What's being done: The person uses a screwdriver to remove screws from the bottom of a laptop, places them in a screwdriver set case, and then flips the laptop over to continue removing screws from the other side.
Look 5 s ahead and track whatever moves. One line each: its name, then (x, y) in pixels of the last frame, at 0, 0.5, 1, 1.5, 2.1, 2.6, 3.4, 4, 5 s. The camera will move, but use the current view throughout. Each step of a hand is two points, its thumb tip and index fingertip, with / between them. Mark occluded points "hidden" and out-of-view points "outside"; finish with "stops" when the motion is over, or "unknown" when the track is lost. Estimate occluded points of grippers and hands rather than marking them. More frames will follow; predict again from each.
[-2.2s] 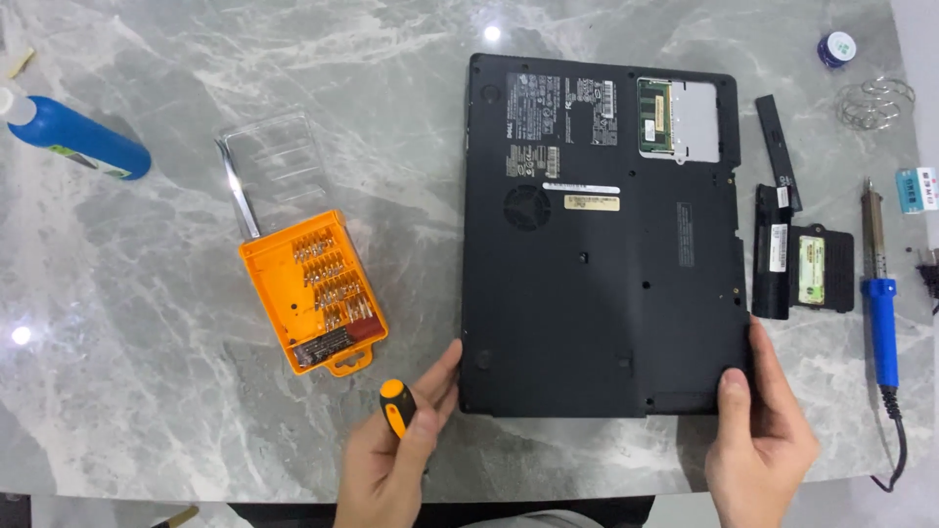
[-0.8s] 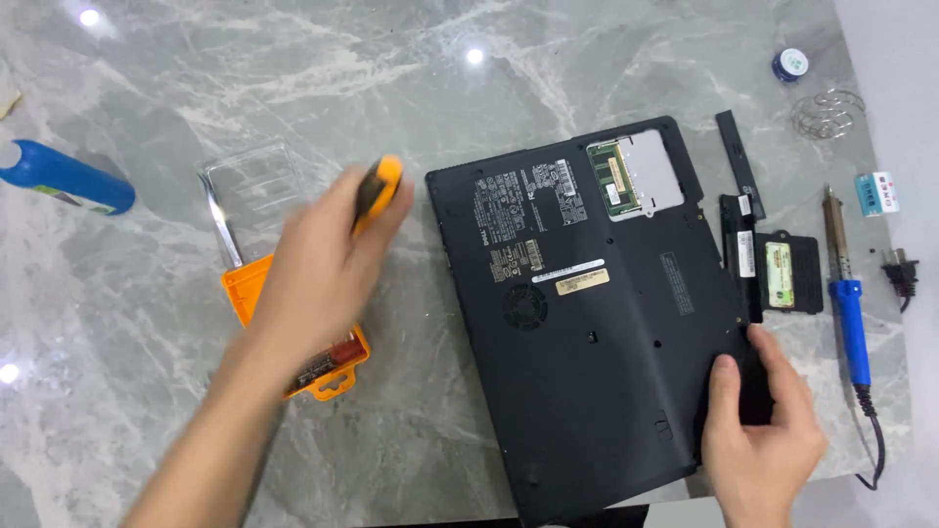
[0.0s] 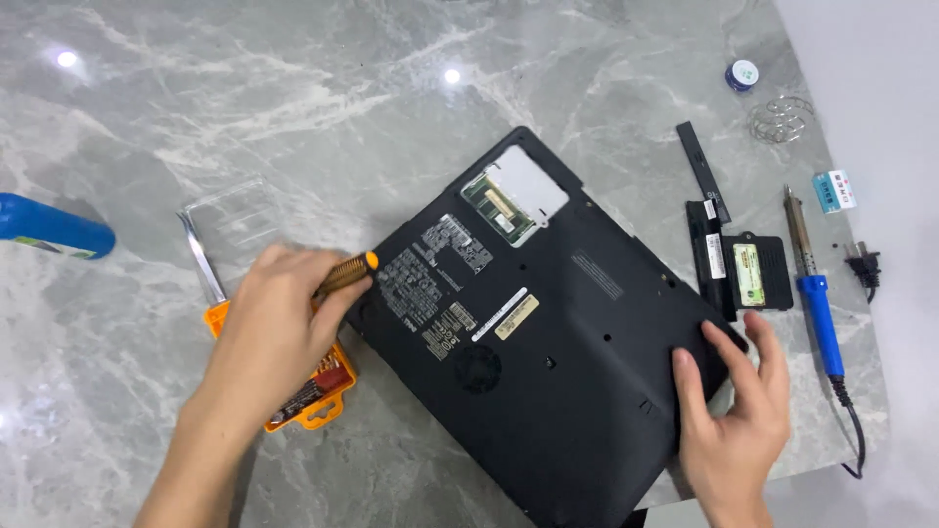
black laptop: (540, 326) (532, 320) (539, 323) (538, 323) (552, 317) (551, 338) (552, 319) (557, 314) (559, 309)
orange and black screwdriver: (343, 274) (332, 300) (382, 313) (389, 304) (425, 425) (468, 429) (543, 327) (454, 386) (407, 442)
black laptop battery with white label: (712, 260) (712, 260) (694, 203) (711, 223) stops
left hand: (367, 282)/(339, 307) (355, 309)/(341, 297) (370, 322)/(410, 270) (376, 314)/(410, 268) (423, 430)/(435, 379) (451, 425)/(459, 404) (438, 482)/(395, 411) (444, 481)/(404, 407) (445, 484)/(408, 415)
right hand: (687, 354)/(709, 328) (683, 297)/(695, 277) (695, 224)/(697, 201) (648, 398)/(704, 353) (685, 300)/(692, 259) (469, 472)/(471, 394) (551, 312)/(540, 312) (442, 387)/(441, 375) (384, 464)/(387, 443)

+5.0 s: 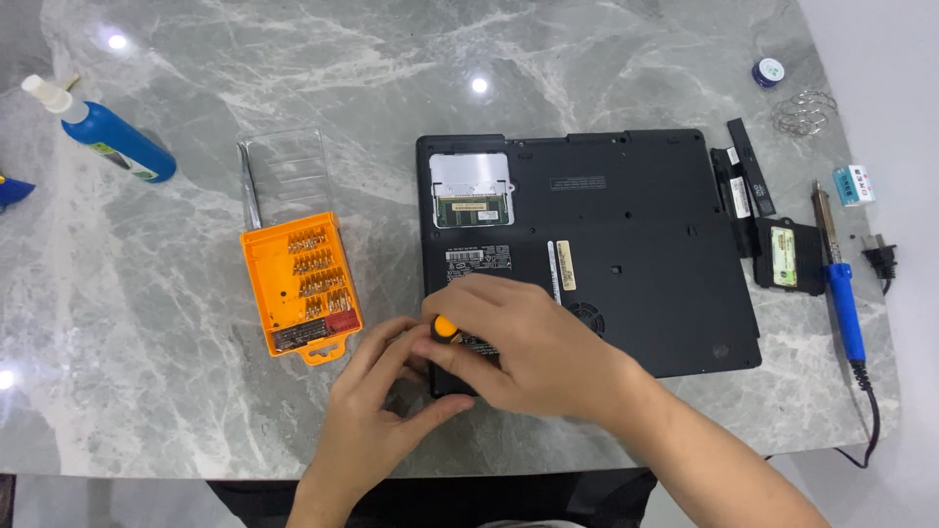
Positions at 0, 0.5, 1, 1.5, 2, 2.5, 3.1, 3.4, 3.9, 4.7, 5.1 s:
left hand: (467, 401)/(439, 334) (391, 370)/(409, 293) (478, 353)/(467, 322) (480, 348)/(472, 320) (504, 312)/(432, 341) (508, 313)/(440, 347) (506, 328)/(418, 340) (473, 367)/(496, 332) (472, 339)/(457, 318) (479, 317)/(448, 336) (496, 312)/(449, 339)
right hand: (425, 344)/(427, 331) (432, 353)/(422, 343) (497, 285)/(475, 269) (534, 285)/(511, 277) (527, 289)/(506, 280) (527, 289)/(506, 281) (451, 335)/(455, 346) (461, 337)/(440, 335) (541, 283)/(526, 270) (519, 299)/(504, 294) (479, 353)/(474, 360)

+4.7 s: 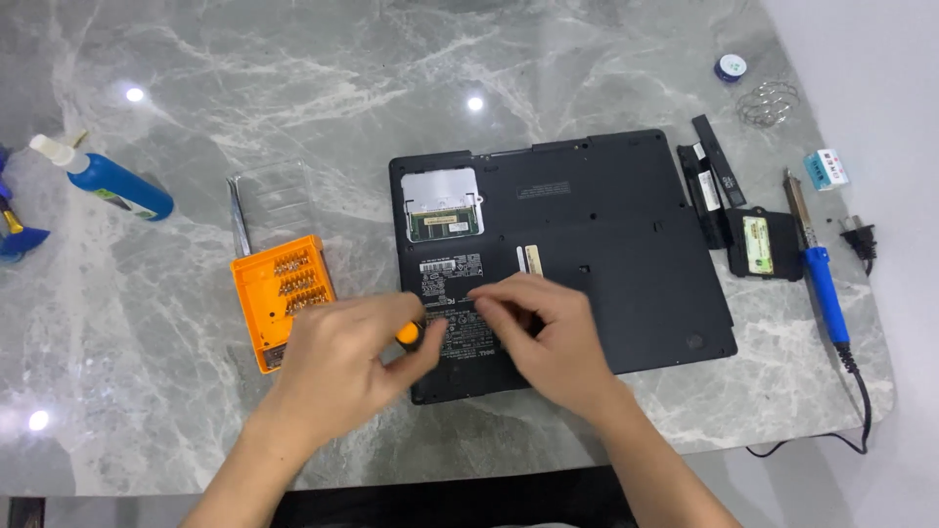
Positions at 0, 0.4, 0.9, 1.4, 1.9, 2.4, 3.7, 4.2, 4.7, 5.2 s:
left hand: (441, 322)/(413, 342) (457, 317)/(414, 345) (451, 322)/(398, 352) (437, 358)/(435, 344) (439, 336)/(402, 341) (442, 355)/(418, 349) (421, 348)/(391, 370) (459, 407)/(397, 375) (458, 406)/(403, 337) (457, 406)/(400, 327)
right hand: (480, 303)/(468, 300) (446, 357)/(441, 363) (423, 351)/(424, 354) (416, 349)/(424, 361) (409, 348)/(399, 344) (429, 348)/(414, 357) (364, 341)/(415, 328) (378, 352)/(404, 345) (376, 358)/(396, 365) (405, 355)/(410, 356)

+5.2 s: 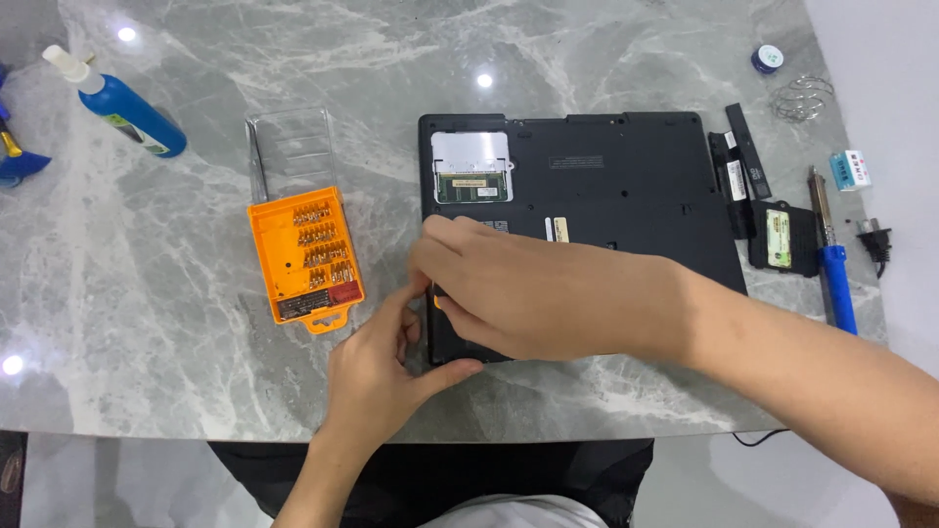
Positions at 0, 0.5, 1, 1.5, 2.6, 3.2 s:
left hand: (477, 367)/(424, 284) (476, 368)/(421, 291) (478, 366)/(427, 303) (477, 369)/(425, 295) stops
right hand: (442, 306)/(444, 308) (449, 312)/(435, 299) (424, 306)/(471, 297) (447, 315)/(451, 323) (479, 316)/(449, 307) (465, 309)/(469, 316)

